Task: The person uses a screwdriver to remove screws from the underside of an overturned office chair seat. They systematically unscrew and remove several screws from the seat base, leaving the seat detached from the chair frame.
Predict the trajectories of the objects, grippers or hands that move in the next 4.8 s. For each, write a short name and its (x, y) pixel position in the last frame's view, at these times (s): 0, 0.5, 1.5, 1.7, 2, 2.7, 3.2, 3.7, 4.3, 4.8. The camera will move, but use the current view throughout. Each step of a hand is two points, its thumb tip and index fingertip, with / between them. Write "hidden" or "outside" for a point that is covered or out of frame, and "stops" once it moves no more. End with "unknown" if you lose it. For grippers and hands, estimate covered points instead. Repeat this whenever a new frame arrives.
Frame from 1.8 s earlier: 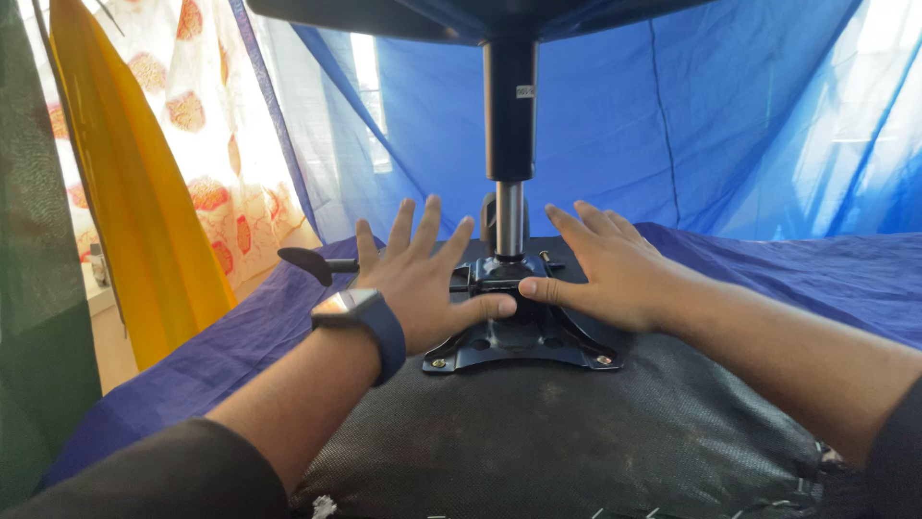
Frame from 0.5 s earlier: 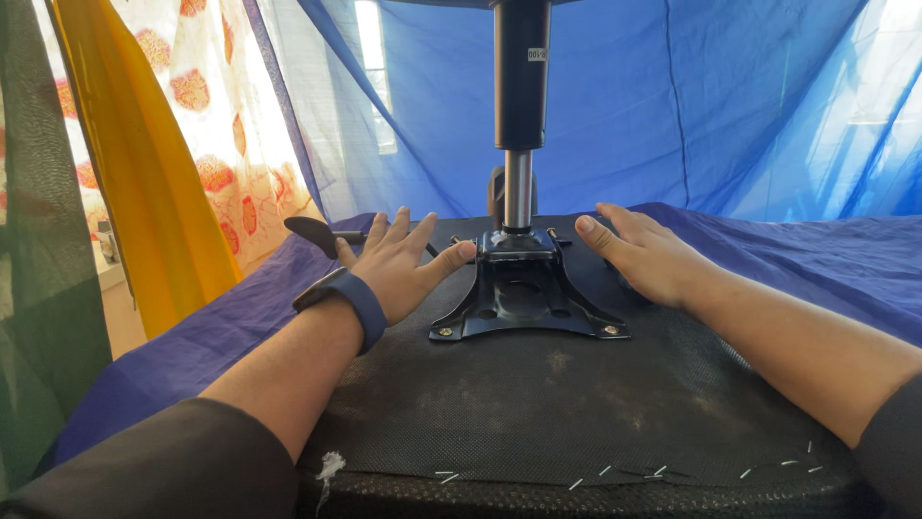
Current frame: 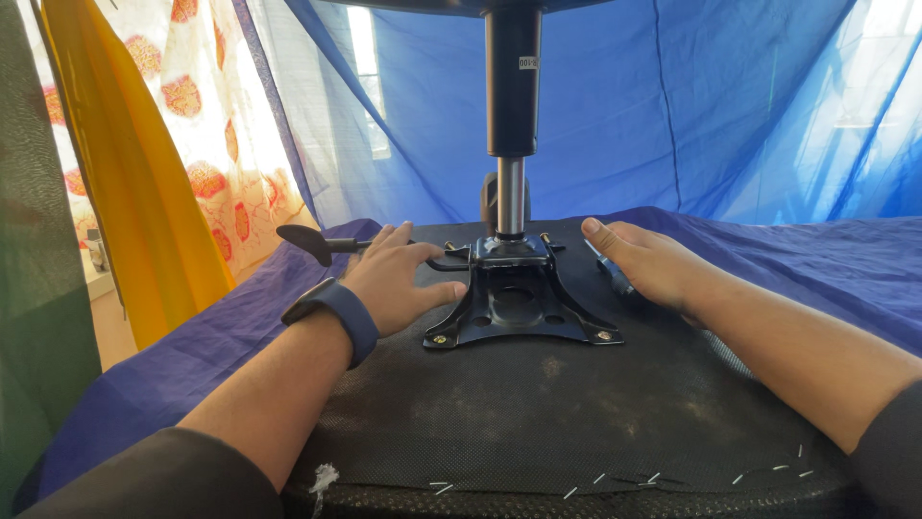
black-handled screwdriver: (614, 272) (613, 265) (646, 274) (647, 295) (653, 294) (653, 294) (653, 294) (653, 294) (637, 306) (601, 258)
black office chair: (513, 287) (513, 287) (513, 287) (513, 287) (513, 287) (525, 287) (480, 306) (449, 308) (436, 327) (436, 327)
left hand: (461, 292)/(435, 252) (453, 303)/(438, 256) (327, 330)/(338, 300) (338, 340)/(325, 288) (306, 318)/(337, 343) (277, 293)/(348, 304) (271, 323)/(335, 301) (266, 337)/(327, 310) (287, 352)/(321, 317) (298, 345)/(327, 315)
right hand: (589, 219)/(594, 239) (604, 290)/(597, 256) (676, 302)/(651, 264) (672, 316)/(647, 275) (740, 323)/(707, 278) (769, 316)/(741, 291) (735, 312)/(722, 279) (714, 300)/(696, 267) (644, 326)/(611, 267) (596, 287)/(584, 236)

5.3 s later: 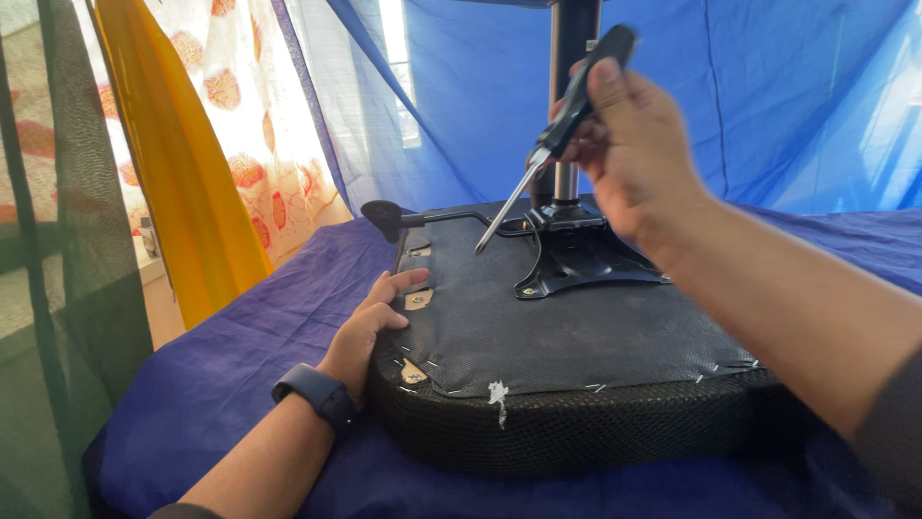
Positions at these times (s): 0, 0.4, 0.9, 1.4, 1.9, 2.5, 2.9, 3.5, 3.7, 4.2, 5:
black-handled screwdriver: (559, 133) (493, 195) (463, 220) (461, 234) (460, 233) (454, 231) (452, 231) (454, 236) (449, 238) (447, 237) (439, 236)
small metal screw: (412, 379) (412, 379) (412, 379) (412, 379) (412, 379) (457, 378) stops
left hand: (398, 321)/(431, 274) (424, 323)/(457, 278) (450, 315)/(464, 302) (454, 303)/(469, 295) (464, 317)/(478, 324) (458, 317)/(473, 323) (456, 318)/(469, 323) (448, 318)/(475, 313) (459, 322)/(474, 321) (451, 319)/(474, 316) (452, 325)/(477, 336)
right hand: (607, 66)/(580, 82) (513, 129)/(486, 147) (479, 149)/(441, 165) (479, 159)/(432, 162) (477, 159)/(428, 158) (474, 154)/(425, 150) (473, 152)/(424, 150) (470, 154)/(434, 166) (471, 157)/(431, 166) (459, 173)/(430, 178) (446, 197)/(420, 188)

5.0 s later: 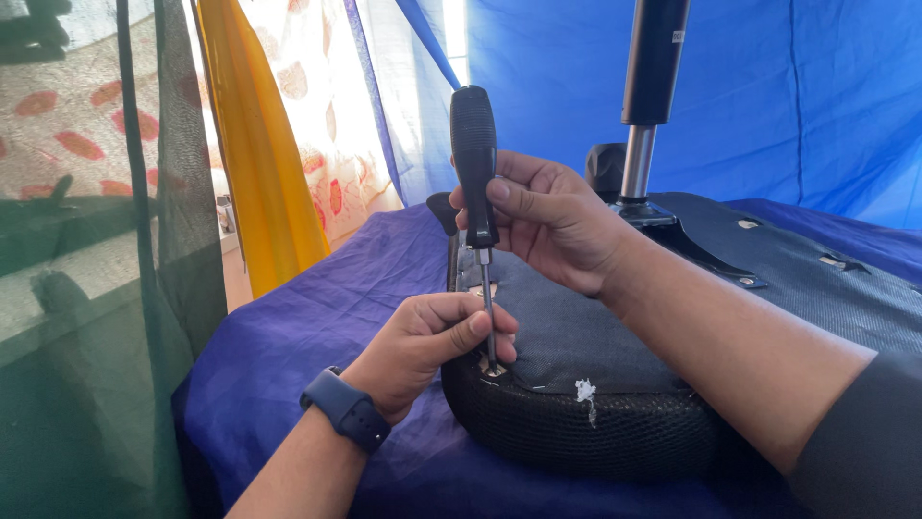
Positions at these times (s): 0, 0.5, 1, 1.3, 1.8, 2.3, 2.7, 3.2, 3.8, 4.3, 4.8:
left hand: (488, 317)/(512, 330) (484, 316)/(508, 319) (492, 319)/(503, 323) (483, 307)/(512, 293) (494, 315)/(506, 315) (496, 321)/(507, 317) (483, 308)/(510, 312) (481, 301)/(508, 300) (490, 311)/(505, 314) (488, 306)/(509, 322) (474, 296)/(510, 298)
right hand: (492, 183)/(462, 172) (481, 188)/(452, 172) (491, 179)/(462, 176) (492, 177)/(457, 178) (493, 180)/(474, 178) (506, 184)/(460, 181) (495, 193)/(461, 193) (495, 194)/(468, 200) (484, 208)/(463, 202) (502, 194)/(476, 196) (497, 193)/(467, 188)

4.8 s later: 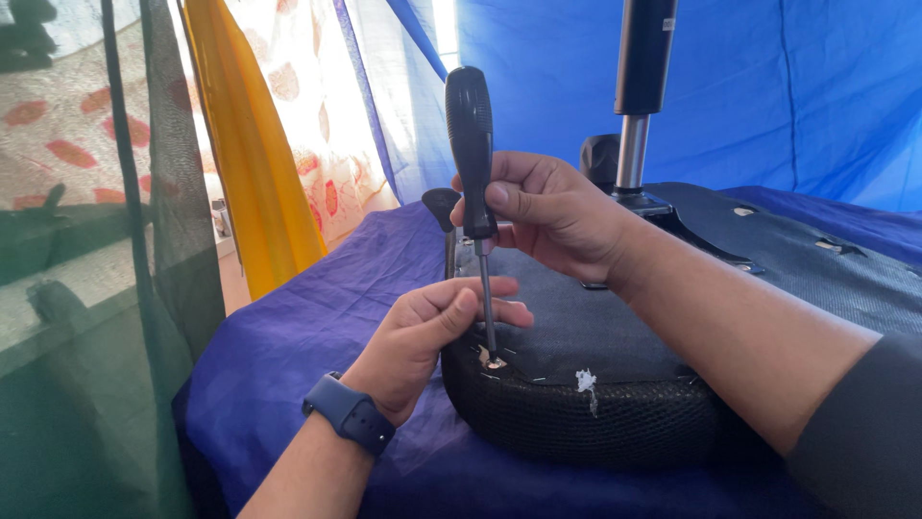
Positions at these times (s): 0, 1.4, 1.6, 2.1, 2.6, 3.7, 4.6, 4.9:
left hand: (470, 293)/(507, 295) (482, 306)/(503, 314) (485, 305)/(504, 316) (488, 302)/(504, 320) (484, 308)/(501, 308) (484, 302)/(506, 315) (492, 311)/(506, 311) (487, 309)/(506, 323)

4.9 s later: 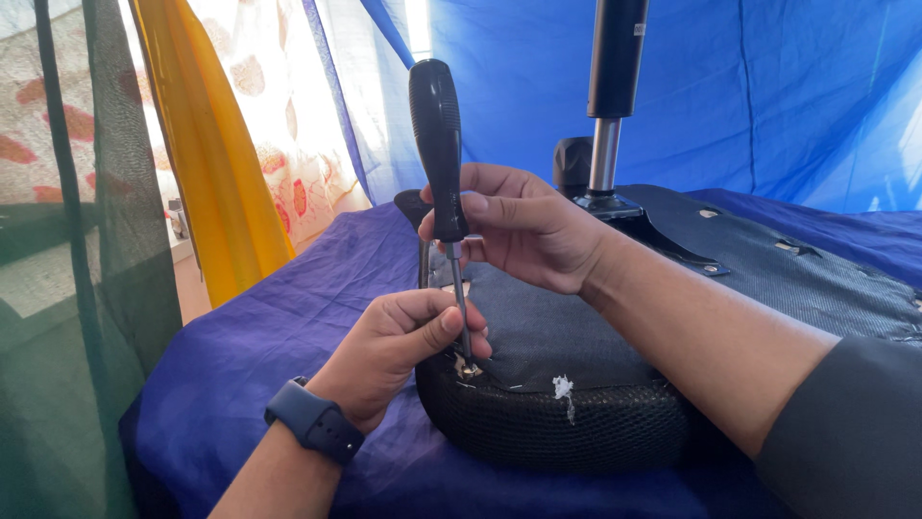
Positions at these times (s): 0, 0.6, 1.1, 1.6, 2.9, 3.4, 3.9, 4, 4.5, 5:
right hand: (472, 201)/(436, 201) (472, 203)/(437, 201) (470, 194)/(437, 201) (464, 199)/(439, 192) (472, 186)/(427, 179) (469, 190)/(436, 186) (474, 190)/(436, 180) (458, 195)/(431, 188) (464, 210)/(435, 197) (468, 201)/(431, 183)

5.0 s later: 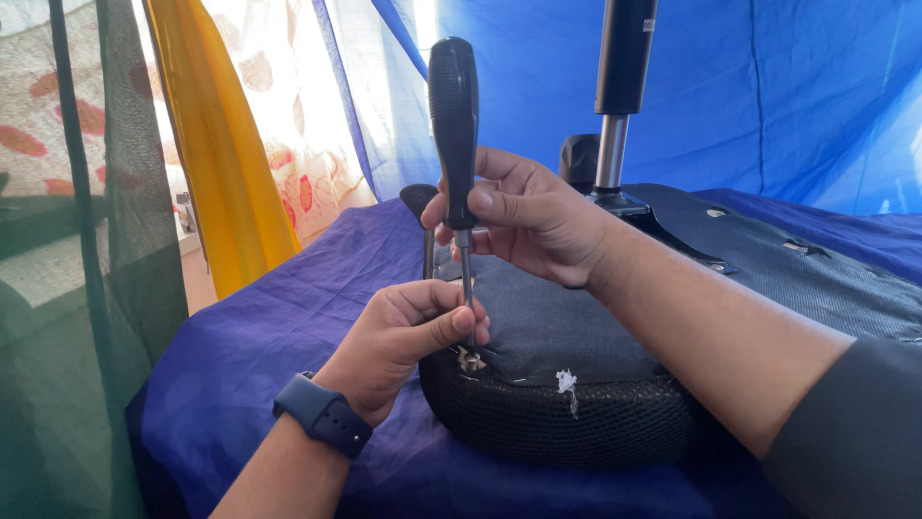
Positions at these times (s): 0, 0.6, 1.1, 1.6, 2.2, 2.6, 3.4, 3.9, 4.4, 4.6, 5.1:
right hand: (477, 195)/(439, 177) (467, 190)/(434, 189) (468, 198)/(429, 186) (486, 189)/(452, 189) (475, 186)/(440, 186) (487, 173)/(444, 176) (479, 160)/(451, 186) (479, 172)/(440, 176) (471, 177)/(430, 180) (466, 188)/(440, 171) (459, 183)/(422, 178)

